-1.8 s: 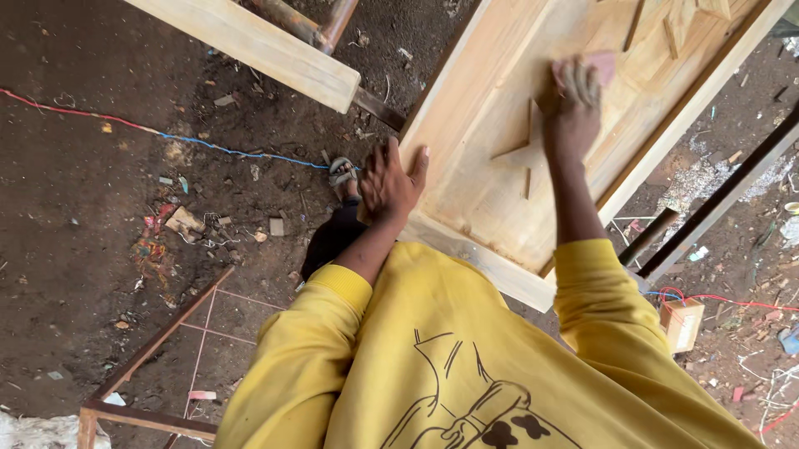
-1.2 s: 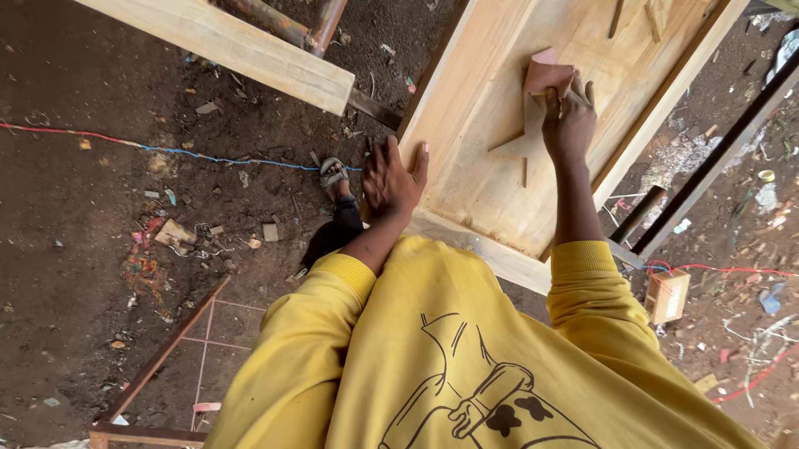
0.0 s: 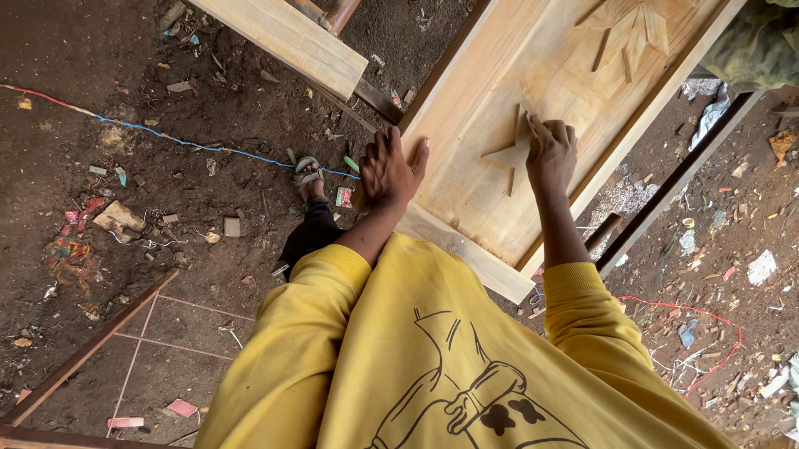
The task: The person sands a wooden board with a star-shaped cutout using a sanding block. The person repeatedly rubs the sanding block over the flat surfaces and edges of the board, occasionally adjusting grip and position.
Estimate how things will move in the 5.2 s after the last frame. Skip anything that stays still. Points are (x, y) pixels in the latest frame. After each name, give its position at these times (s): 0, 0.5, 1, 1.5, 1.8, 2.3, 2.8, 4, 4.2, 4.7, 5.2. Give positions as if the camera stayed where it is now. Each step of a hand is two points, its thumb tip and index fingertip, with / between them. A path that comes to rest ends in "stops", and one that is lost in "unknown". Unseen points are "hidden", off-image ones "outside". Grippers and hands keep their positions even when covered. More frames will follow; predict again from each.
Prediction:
pink sandpaper piece: hidden (526, 125) (512, 93) (552, 99) (558, 105) (551, 75) (558, 68) (581, 88) (593, 77) (566, 70) (550, 80)
right hand: (528, 128)/(527, 114) (533, 110)/(533, 114) (519, 110)/(512, 100) (529, 108)/(527, 100) (526, 105)/(534, 100) (505, 98)/(518, 76) (527, 107)/(525, 76) (538, 121)/(557, 86) (529, 95)/(535, 82) (516, 74)/(524, 62) (513, 74)/(529, 59)

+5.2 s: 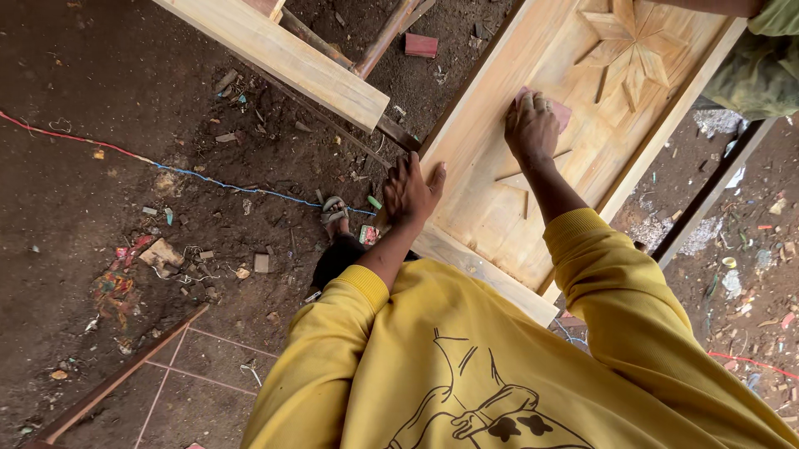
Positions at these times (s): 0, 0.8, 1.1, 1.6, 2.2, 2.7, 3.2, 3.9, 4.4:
pink sandpaper piece: (544, 110) (559, 180) (521, 221) (521, 228) (530, 229) (561, 230) stops
left hand: (442, 167)/(411, 150) (444, 159)/(414, 141) (449, 154)/(416, 136) (443, 150)/(409, 133) (444, 149)/(409, 132) (444, 149)/(409, 133) (516, 200)/(513, 185) (555, 275)/(575, 258) (530, 254)/(544, 246)
right hand: (515, 109)/(529, 95) (559, 178)/(552, 178) (490, 232)/(488, 227) (495, 215)/(504, 206) (501, 206)/(509, 192) (582, 210)/(541, 179) (651, 240)/(593, 186) (711, 255)/(620, 188) (658, 239)/(570, 196)

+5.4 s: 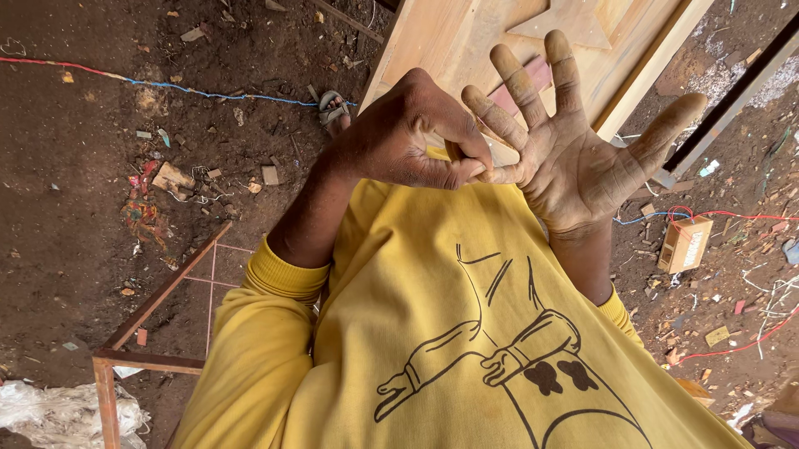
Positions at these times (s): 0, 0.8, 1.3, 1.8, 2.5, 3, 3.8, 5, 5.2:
left hand: (474, 168)/(484, 162) (465, 155)/(470, 152) (554, 183)/(569, 129) (555, 163)/(550, 129) (521, 155)/(537, 140) (517, 144)/(537, 133) (548, 167)/(577, 119) (525, 101)/(532, 95) (498, 100)/(502, 72)
right hand: (734, 103)/(551, 35) (693, 90)/(537, 33) (714, 151)/(610, 4) (696, 153)/(579, 23) (632, 127)/(511, 53) (635, 115)/(508, 41) (547, 127)/(562, 76) (532, 137)/(624, 40) (548, 107)/(583, 39)

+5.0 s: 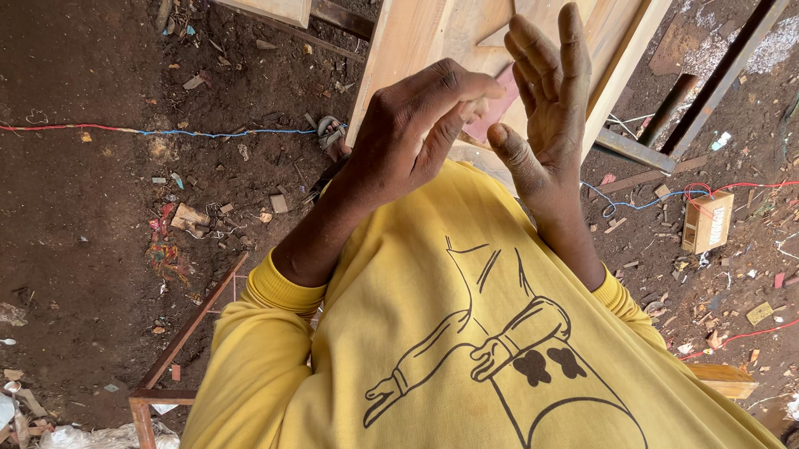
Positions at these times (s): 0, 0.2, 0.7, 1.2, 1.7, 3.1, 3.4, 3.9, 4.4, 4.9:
pink sandpaper piece: (494, 105) (494, 105) (494, 105) (472, 111) (475, 114) (449, 109) (497, 94) (406, 174) (388, 209) (371, 214)
left hand: (479, 104)/(483, 97) (461, 105)/(459, 78) (411, 152)/(383, 49) (409, 146)/(383, 43) (411, 146)/(385, 44) (409, 145)/(384, 41) (411, 141)/(382, 41) (471, 89)/(470, 80) (464, 96)/(447, 100) (467, 104)/(435, 116)
right hand: (491, 136)/(569, 31) (504, 105)/(532, 36) (497, 127)/(505, 92) (477, 138)/(512, 69) (528, 119)/(536, 110) (506, 121)/(498, 109) (536, 95)/(533, 85) (499, 115)/(494, 100) (480, 95)/(478, 79) (480, 92)/(474, 89)

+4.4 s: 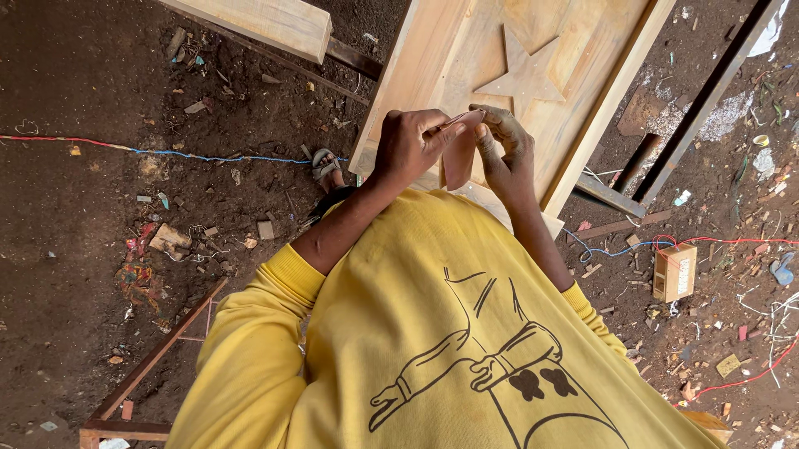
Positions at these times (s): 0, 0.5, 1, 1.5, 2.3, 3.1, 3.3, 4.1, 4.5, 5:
pink sandpaper piece: (461, 148) (455, 154) (453, 155) (446, 148) (440, 132) (443, 119) (447, 126) (457, 109) (438, 118) (497, 119)
left hand: (463, 126)/(447, 129) (465, 134)/(435, 143) (462, 136)/(453, 126) (447, 119)/(443, 114) (435, 103)/(425, 110) (418, 95)/(421, 102) (423, 103)/(428, 113) (412, 105)/(384, 63) (415, 99)/(384, 58) (422, 101)/(394, 61)
right hand: (477, 126)/(475, 112) (477, 124)/(472, 121) (473, 124)/(467, 126) (464, 125)/(458, 117) (454, 139)/(452, 145) (460, 138)/(437, 121) (470, 138)/(455, 117) (457, 161)/(451, 125) (454, 166)/(451, 135) (482, 177)/(487, 147)

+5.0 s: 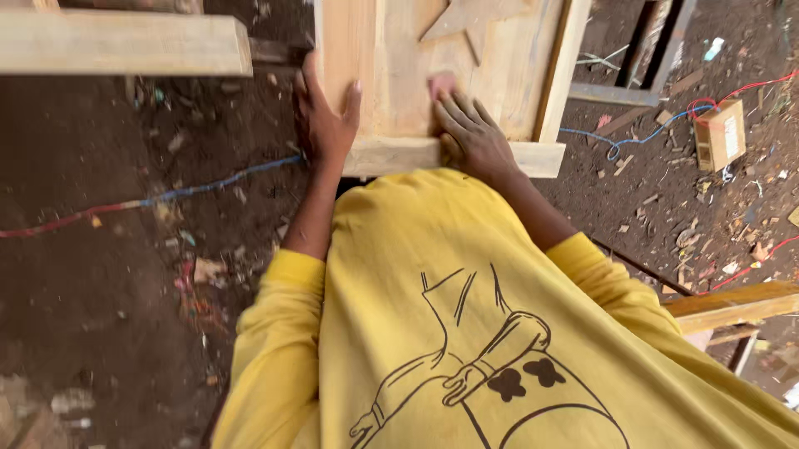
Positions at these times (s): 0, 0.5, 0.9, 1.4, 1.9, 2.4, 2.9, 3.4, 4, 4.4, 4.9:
pink sandpaper piece: (442, 87) (532, 52) outside (534, 32) (528, 62) (516, 61) (498, 104) (486, 98) (494, 41) (501, 76) (523, 78)
left hand: (358, 96)/(315, 67) (359, 74)/(309, 39) (354, 57)/(304, 20) (356, 99)/(315, 68) (357, 114)/(317, 84) (352, 102)/(309, 72) (356, 103)/(313, 72) (357, 99)/(313, 67) (352, 84)/(310, 51) (351, 114)/(307, 85) (351, 111)/(308, 81)
right hand: (445, 151)/(441, 118) (488, 103)/(523, 67) (507, 35)/outside (500, 66)/(531, 43) (484, 110)/(520, 75) (479, 106)/(511, 73) (456, 141)/(494, 96) (496, 126)/(476, 94) (496, 100)/(484, 56) (496, 118)/(484, 80) (502, 92)/(491, 76)

